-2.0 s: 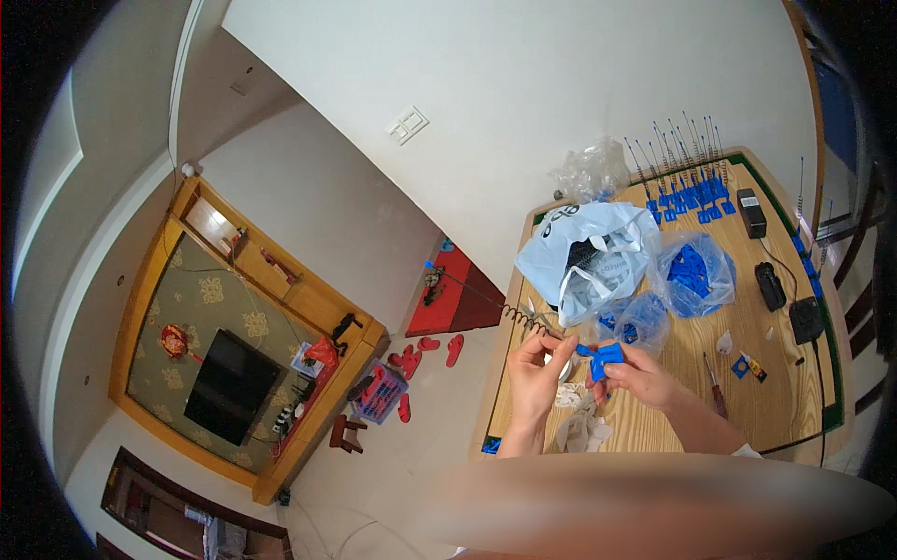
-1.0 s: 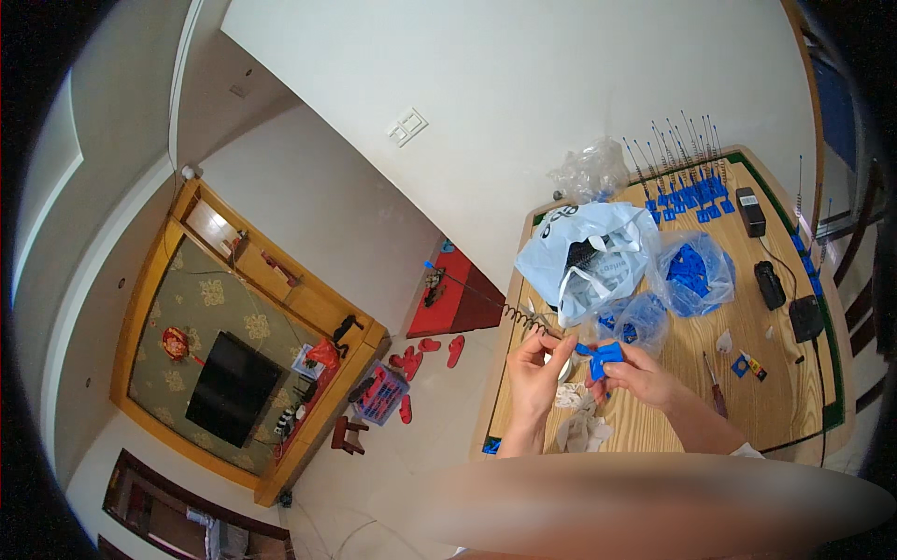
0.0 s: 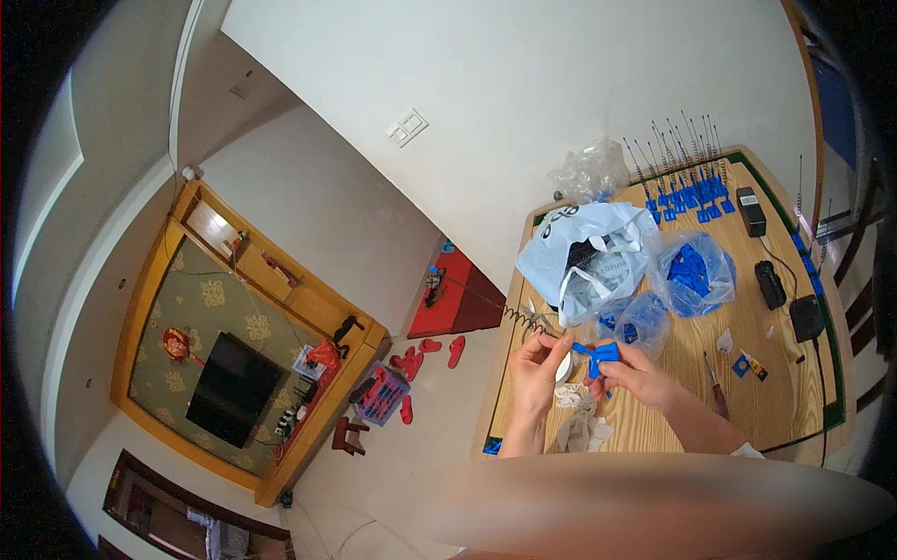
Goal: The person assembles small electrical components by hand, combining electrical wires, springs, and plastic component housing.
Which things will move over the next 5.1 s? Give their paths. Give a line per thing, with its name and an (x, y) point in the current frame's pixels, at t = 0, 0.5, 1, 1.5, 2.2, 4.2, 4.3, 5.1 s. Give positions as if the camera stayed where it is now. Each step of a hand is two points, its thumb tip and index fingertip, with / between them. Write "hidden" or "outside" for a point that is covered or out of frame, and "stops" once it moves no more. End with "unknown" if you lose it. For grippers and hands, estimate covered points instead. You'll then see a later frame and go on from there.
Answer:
left hand: (569, 337)/(566, 347) (565, 339)/(564, 348) (565, 341)/(562, 353) (564, 341)/(562, 348) (564, 342)/(563, 351) (564, 342)/(563, 352) (565, 342)/(563, 352) (559, 359)/(556, 367)
right hand: (602, 366)/(587, 355) (598, 370)/(584, 357) (598, 370)/(585, 357) (597, 370)/(584, 359) (597, 369)/(584, 357) (597, 372)/(584, 360) (598, 371)/(585, 360) (592, 391)/(588, 356)

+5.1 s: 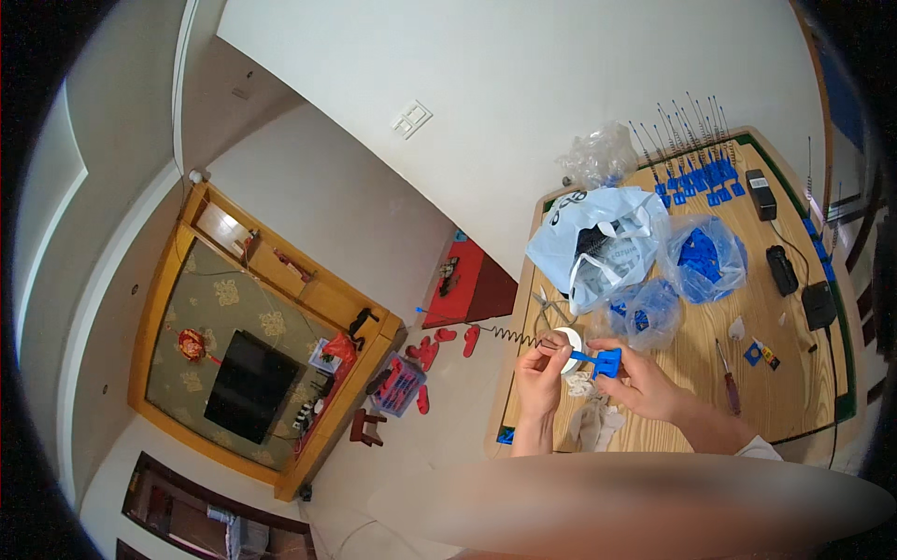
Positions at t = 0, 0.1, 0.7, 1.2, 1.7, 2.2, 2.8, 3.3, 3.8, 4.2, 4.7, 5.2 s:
coiled wire antenna with blue plastic base: (593, 360) (587, 367) (575, 384) (572, 389) (575, 387) (576, 384) (576, 384) (577, 385) (569, 405) (565, 413) (562, 420) (563, 420)
left hand: (567, 350)/(564, 357) (562, 357)/(561, 363) (550, 380)/(551, 385) (547, 384)/(550, 387) (551, 382)/(552, 385) (554, 378)/(553, 386) (555, 378)/(551, 387) (553, 378)/(551, 388) (545, 397)/(546, 404) (541, 406)/(541, 410) (538, 416)/(538, 420) (538, 415)/(538, 421)
right hand: (600, 382)/(596, 346) (596, 390)/(593, 350) (587, 408)/(584, 366) (585, 411)/(581, 370) (589, 409)/(587, 374) (589, 407)/(588, 379) (589, 407)/(588, 380) (589, 408)/(587, 382) (583, 426)/(582, 397) (580, 436)/(580, 406) stops

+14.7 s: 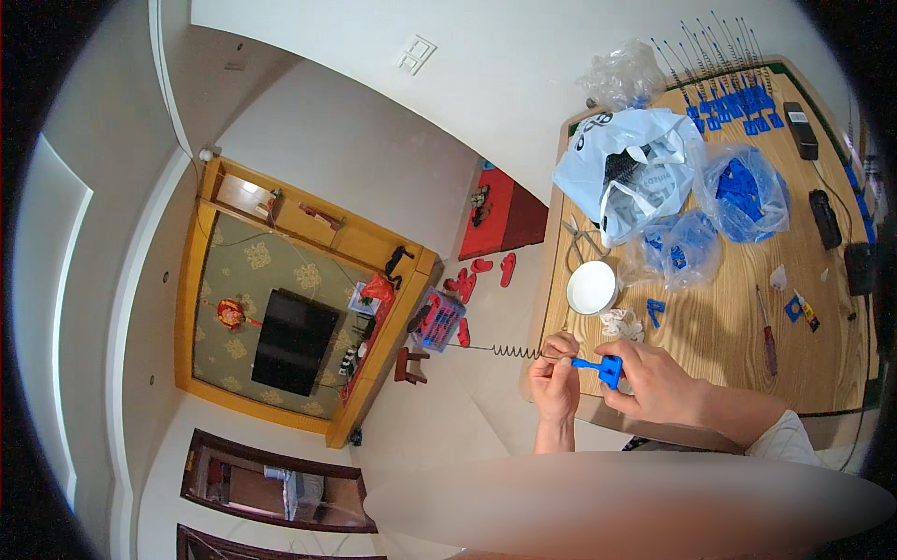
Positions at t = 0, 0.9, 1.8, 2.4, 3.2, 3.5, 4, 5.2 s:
coiled wire antenna with blue plastic base: (594, 365) (590, 367) (600, 332) (588, 314) (530, 299) (547, 303) (579, 318) (581, 310)
left hand: (570, 359)/(569, 366) (570, 359)/(569, 364) (568, 323)/(573, 334) (555, 293)/(561, 294) (533, 319)/(531, 297) (554, 325)/(548, 302) (588, 336)/(578, 310) (594, 327)/(571, 303)
right hand: (608, 393)/(609, 354) (607, 394)/(608, 354) (610, 353)/(607, 336) (611, 319)/(586, 327) (546, 313)/(542, 299) (565, 285)/(560, 269) (577, 303)/(578, 297) (583, 284)/(588, 279)

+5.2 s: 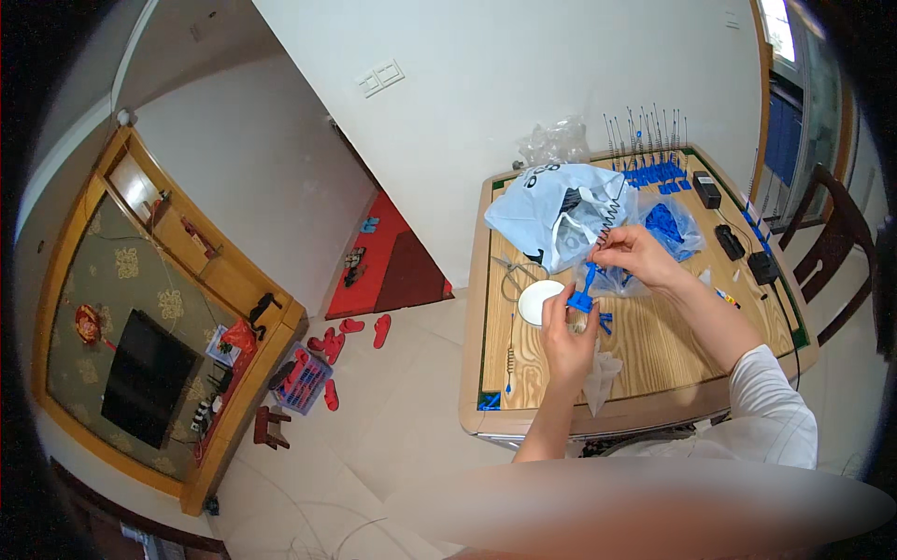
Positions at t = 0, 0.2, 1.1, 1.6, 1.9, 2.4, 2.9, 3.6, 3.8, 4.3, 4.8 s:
coiled wire antenna with blue plastic base: (586, 288) (589, 285) (565, 286) (568, 307) (568, 310) (571, 315) (575, 304) (564, 303) (560, 305) (559, 307) (552, 307)
left hand: (594, 306)/(573, 285) (595, 307)/(579, 284) (572, 312)/(573, 291) (575, 322)/(539, 303) (573, 322)/(535, 303) (571, 326)/(539, 302) (572, 324)/(564, 304) (559, 327)/(567, 309) (552, 325)/(565, 310) (540, 322)/(574, 311) (536, 324)/(566, 312)
right hand: (596, 258)/(594, 258) (600, 252)/(595, 245) (563, 247)/(556, 241) (600, 274)/(582, 264) (604, 281)/(589, 270) (612, 287)/(594, 274) (587, 261)/(579, 259) (554, 263)/(556, 261) (552, 271)/(555, 266) (536, 266)/(541, 266) (542, 259)/(545, 262)

